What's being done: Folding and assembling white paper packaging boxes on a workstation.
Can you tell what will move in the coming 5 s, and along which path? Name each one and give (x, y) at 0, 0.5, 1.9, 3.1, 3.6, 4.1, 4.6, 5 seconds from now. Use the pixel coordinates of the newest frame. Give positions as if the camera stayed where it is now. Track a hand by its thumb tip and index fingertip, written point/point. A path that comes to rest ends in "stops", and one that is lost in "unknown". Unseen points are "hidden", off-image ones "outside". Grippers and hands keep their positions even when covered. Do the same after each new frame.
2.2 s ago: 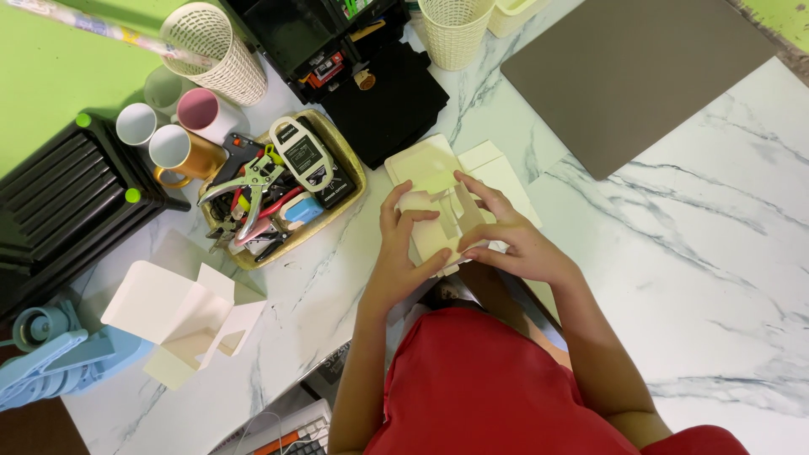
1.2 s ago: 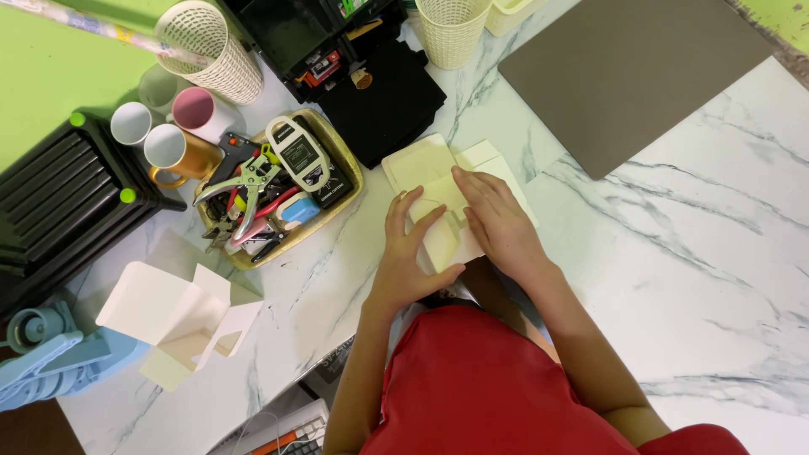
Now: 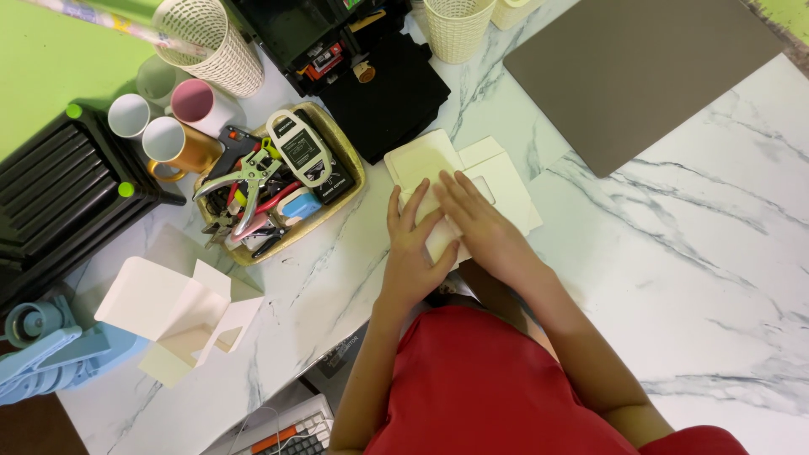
white paper box with window: (436, 206) (439, 213) (434, 217) (451, 219) (455, 224) (452, 225) (445, 185) (406, 216)
left hand: (455, 244)/(447, 211) (463, 272)/(436, 205) (463, 271)/(424, 207) (473, 286)/(446, 215) (474, 290)/(444, 221) (476, 278)/(434, 210) (406, 260)/(378, 196) (372, 251)/(341, 212)
right hand: (459, 234)/(436, 184) (454, 221)/(442, 198) (442, 220)/(435, 205) (451, 228)/(454, 178) (455, 231)/(454, 179) (458, 225)/(458, 169) (431, 253)/(413, 225) (396, 296)/(365, 276)

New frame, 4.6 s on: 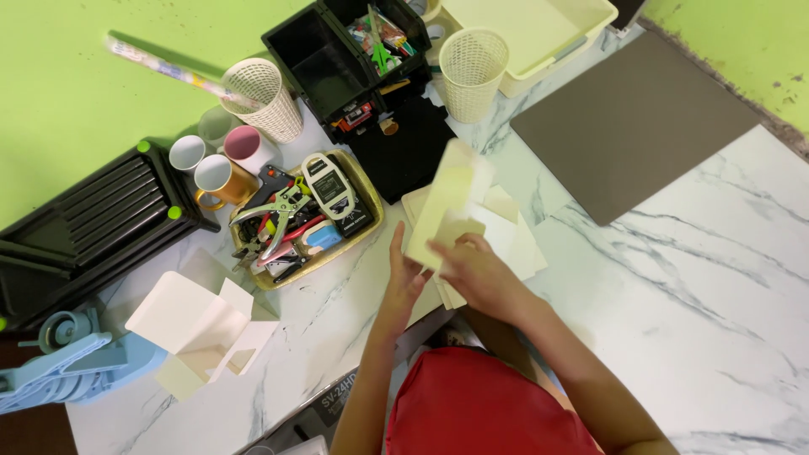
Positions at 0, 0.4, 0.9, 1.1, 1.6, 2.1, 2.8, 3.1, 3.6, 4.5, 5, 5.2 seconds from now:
white paper box with window: (460, 215) (425, 242) (344, 280) (316, 329) (260, 343) (227, 352) (251, 337) (246, 337) (232, 330) (233, 339) stops
left hand: (421, 277)/(399, 224) (388, 274)/(364, 238) (322, 335)/(302, 298) (299, 364)/(267, 350) (266, 383)/(221, 368) (245, 381)/(234, 365) (232, 373)/(186, 361) (231, 373)/(191, 361) (235, 380)/(197, 350) (293, 334)/(283, 307) (451, 293)/(451, 265) (474, 286)/(462, 254)
right hand: (444, 276)/(429, 247) (410, 311)/(383, 288) (374, 306)/(362, 230) (348, 343)/(314, 285) (289, 354)/(260, 296) (261, 352)/(233, 348) (276, 313)/(259, 287) (270, 319)/(256, 313) (273, 320)/(224, 308) (307, 328)/(282, 298) (504, 272)/(512, 241) (542, 263)/(559, 236)

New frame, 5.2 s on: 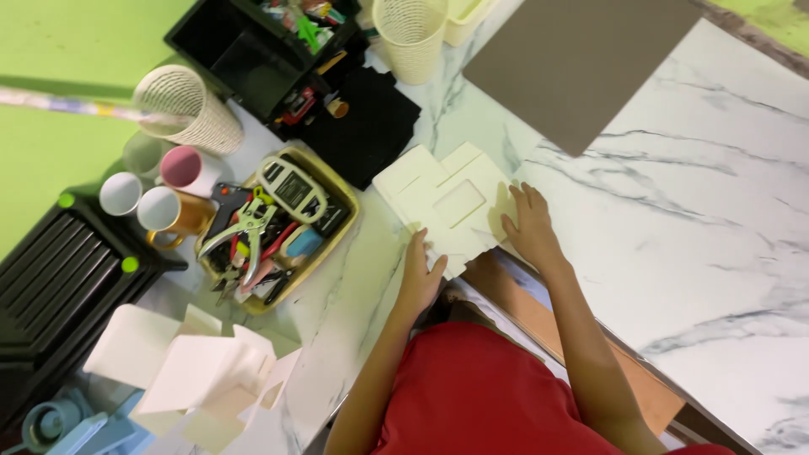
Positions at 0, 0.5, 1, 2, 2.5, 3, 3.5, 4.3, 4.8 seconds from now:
white paper box with window: (449, 205) (461, 203) (465, 189) (480, 231) (458, 233) (456, 236) (466, 226) (450, 227) (468, 222)
left hand: (444, 258)/(425, 229) (445, 242)/(426, 214) (471, 234)/(429, 186) (509, 319)/(465, 190) (468, 283)/(411, 189) (466, 275)/(452, 213) (473, 276)/(446, 204) (472, 276)/(436, 207) (483, 279)/(486, 228)
right hand: (504, 217)/(514, 187) (518, 206)/(517, 180) (524, 235)/(512, 191) (494, 218)/(500, 160) (486, 231)/(464, 193) (474, 245)/(461, 216) (489, 219)/(472, 187) (453, 191)/(451, 186) (481, 160)/(485, 161)

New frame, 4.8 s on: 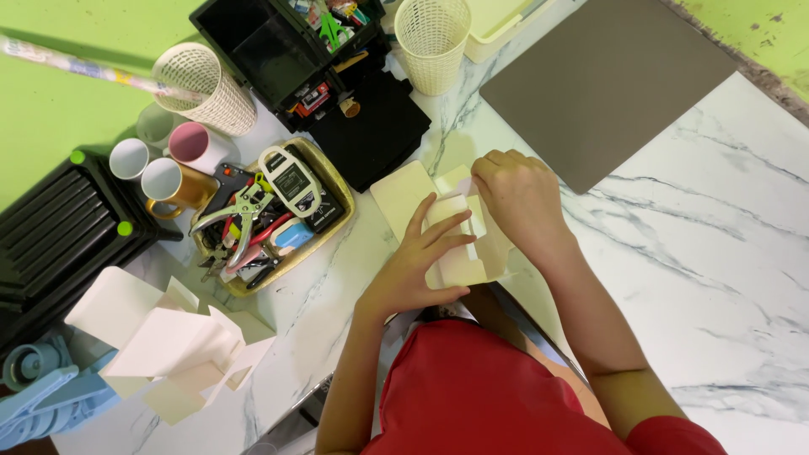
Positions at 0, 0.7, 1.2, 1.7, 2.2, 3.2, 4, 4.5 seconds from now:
white paper box with window: (459, 234) (459, 233) (436, 229) (422, 227) (426, 233) (429, 236) (429, 233) (436, 236)
left hand: (463, 293)/(474, 243) (471, 276)/(463, 241) (442, 262)/(431, 209) (431, 255)/(416, 218) (438, 268)/(418, 211) (440, 272)/(421, 213) (431, 269)/(415, 211) (436, 273)/(423, 216)
right hand: (479, 176)/(484, 178) (482, 212)/(492, 210) (446, 215)/(438, 185) (427, 237)/(415, 212) (427, 232)/(435, 219) (433, 234)/(441, 222) (428, 236)/(445, 176) (437, 247)/(443, 186)

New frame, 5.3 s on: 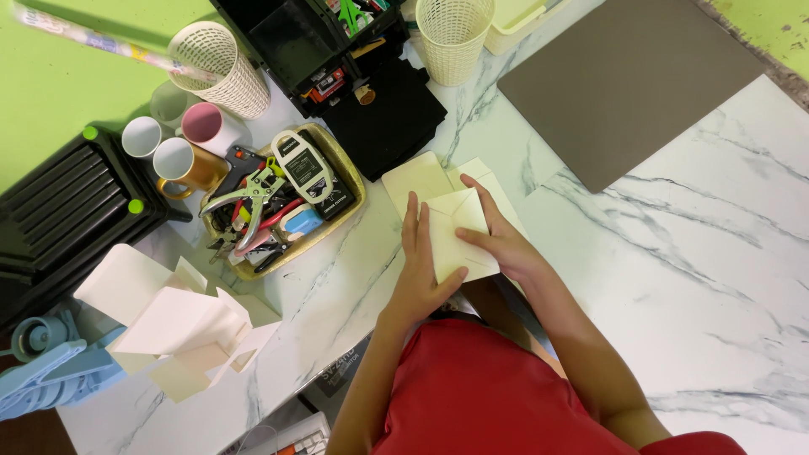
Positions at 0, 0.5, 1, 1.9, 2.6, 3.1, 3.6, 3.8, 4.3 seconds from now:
white paper box with window: (456, 231) (476, 197) (440, 207) (423, 207) (422, 224) (309, 267) (305, 269) (297, 269) (296, 268)
left hand: (465, 268)/(424, 202) (446, 254)/(409, 205) (431, 262)/(387, 210) (424, 243)/(395, 199) (410, 259)/(387, 217) (308, 313)/(267, 287) (301, 324)/(285, 306) (303, 325)/(295, 307) (377, 264)/(377, 246)
right hand: (456, 234)/(460, 178) (462, 262)/(424, 230) (475, 227)/(470, 201) (455, 245)/(448, 192) (461, 230)/(450, 181) (354, 265)/(329, 232) (349, 259)/(326, 229) (337, 263)/(323, 231) (392, 244)/(378, 206)

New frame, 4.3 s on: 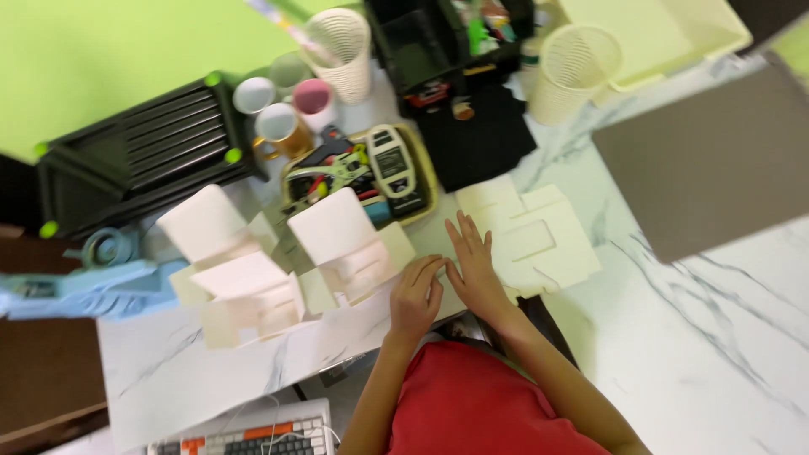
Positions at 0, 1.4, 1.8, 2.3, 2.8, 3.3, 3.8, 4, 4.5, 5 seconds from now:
white paper box with window: (528, 238) (558, 242) (532, 247) (552, 234) (545, 247) (537, 252) (535, 249) (532, 250) (523, 258) (503, 250)
left hand: (434, 277)/(440, 260) (511, 244)/(520, 227) (525, 287)/(501, 209) (549, 334)/(558, 216) (549, 298)/(533, 192) (538, 302)/(553, 226) (537, 293)/(549, 222) (533, 295)/(547, 226) (517, 297)/(540, 241) (511, 292)/(523, 232)
right hand: (449, 262)/(448, 222) (628, 275)/(656, 229) (608, 284)/(630, 258) (577, 276)/(600, 249) (567, 294)/(620, 224) (566, 283)/(579, 262) (569, 307)/(578, 297) (563, 293)/(573, 268) (558, 273)/(568, 220) (537, 286)/(534, 241)

